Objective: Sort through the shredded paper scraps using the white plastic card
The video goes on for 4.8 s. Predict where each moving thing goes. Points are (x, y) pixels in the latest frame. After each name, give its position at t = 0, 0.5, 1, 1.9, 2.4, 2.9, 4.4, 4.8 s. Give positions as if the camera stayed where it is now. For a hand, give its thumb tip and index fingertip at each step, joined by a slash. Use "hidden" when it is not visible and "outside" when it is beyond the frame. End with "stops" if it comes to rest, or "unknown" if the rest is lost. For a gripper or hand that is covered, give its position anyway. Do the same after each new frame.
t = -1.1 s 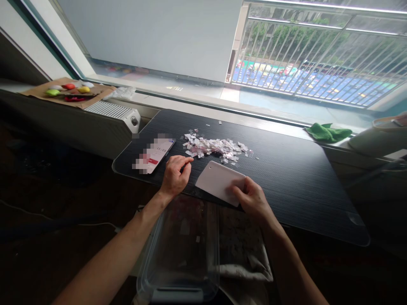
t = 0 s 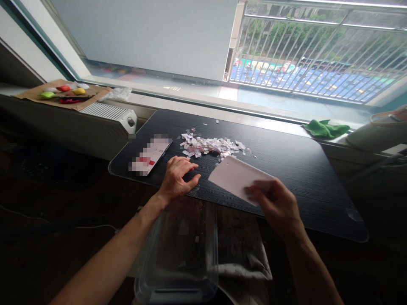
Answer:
white plastic card: (240, 180) (214, 198) (250, 173) (257, 179) (253, 181) (254, 179) (260, 179) (244, 177)
left hand: (197, 174)/(197, 170) (201, 176)/(199, 165) (191, 169)/(194, 165) (217, 186)/(224, 180) (215, 193)/(223, 186) (216, 196)/(223, 189) (214, 188)/(218, 180) (209, 189)/(213, 182)
right hand: (248, 187)/(250, 185) (230, 205)/(225, 205) (257, 181)/(259, 179) (265, 185)/(268, 186) (261, 188)/(263, 189) (261, 185)/(264, 187) (265, 187)/(268, 188) (253, 184)/(255, 185)

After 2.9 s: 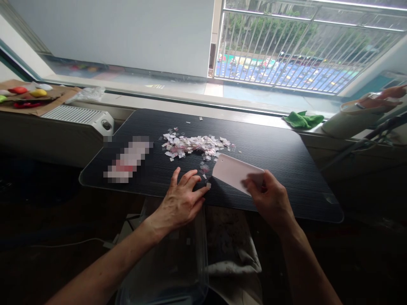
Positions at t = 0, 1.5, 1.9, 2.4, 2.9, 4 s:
white plastic card: (238, 175) (244, 174) (228, 174) (248, 184) (232, 173) (246, 186)
left hand: (202, 196)/(210, 188) (199, 188)/(204, 179) (194, 190)/(199, 182) (187, 189)/(192, 181) (188, 179)/(192, 172) (177, 174)/(182, 170)
right hand: (245, 181)/(248, 181) (249, 182)/(253, 182) (237, 180)/(240, 180) (257, 188)/(259, 189) (239, 177)/(242, 177) (255, 187)/(257, 187)

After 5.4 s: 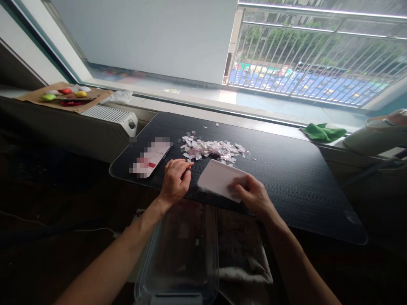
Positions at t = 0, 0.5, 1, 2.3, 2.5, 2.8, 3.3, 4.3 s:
white plastic card: (222, 180) (233, 190) (226, 195) (217, 186) (216, 188) (215, 189) (264, 167) (256, 170)
right hand: (235, 184)/(236, 182) (242, 192)/(242, 191) (237, 198)/(236, 197) (226, 189)/(227, 189) (227, 191)/(228, 191) (226, 193)/(228, 193) (268, 173)/(269, 172) (264, 177)/(265, 176)

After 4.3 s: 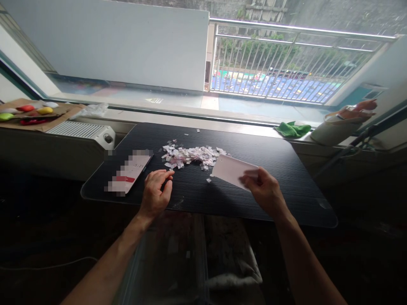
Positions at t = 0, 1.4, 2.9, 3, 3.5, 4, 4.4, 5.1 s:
white plastic card: (235, 172) (222, 194) (216, 200) (227, 198) (241, 193) (226, 183) (235, 192) (243, 194)
right hand: (243, 178)/(244, 176) (232, 198)/(235, 198) (228, 203)/(229, 202) (234, 201)/(236, 200) (247, 195)/(250, 196) (233, 183)/(235, 181) (241, 191)/(242, 189) (250, 194)/(251, 191)

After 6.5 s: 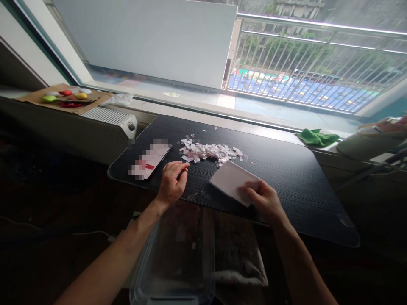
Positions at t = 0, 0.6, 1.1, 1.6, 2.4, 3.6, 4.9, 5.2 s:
white plastic card: (235, 183) (214, 195) (221, 192) (212, 195) (248, 162) (242, 188) (248, 187) (246, 195)
left hand: (185, 171)/(191, 167) (185, 171)/(190, 167) (184, 171)/(190, 167) (184, 171)/(190, 167) (185, 171)/(190, 167) (191, 178)/(196, 175) (204, 203)/(210, 201) (202, 198)/(207, 194)
right hand: (239, 187)/(241, 187) (224, 196)/(224, 195) (229, 196)/(230, 196) (223, 200)/(224, 201) (255, 168)/(252, 165) (251, 194)/(252, 194) (254, 192)/(256, 192) (253, 201)/(256, 202)

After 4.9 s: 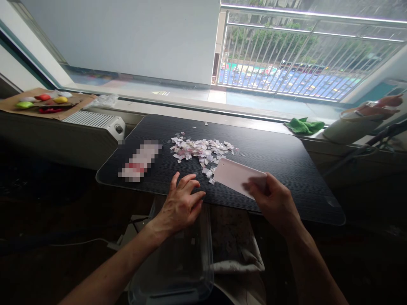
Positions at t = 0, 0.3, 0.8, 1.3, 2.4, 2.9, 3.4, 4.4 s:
white plastic card: (240, 179) (238, 187) (232, 185) (255, 192) (221, 186) (221, 171) (207, 184) (245, 177)
left hand: (198, 199)/(205, 196) (195, 194)/(201, 190) (205, 203)/(211, 195) (194, 188)/(198, 182) (178, 167)/(182, 165) stops
right hand: (245, 183)/(248, 184) (245, 191)/(248, 192) (242, 190)/(244, 190) (263, 197)/(265, 198) (228, 188)/(229, 187) (226, 178)/(228, 177) (216, 186)/(216, 184) (249, 184)/(250, 184)

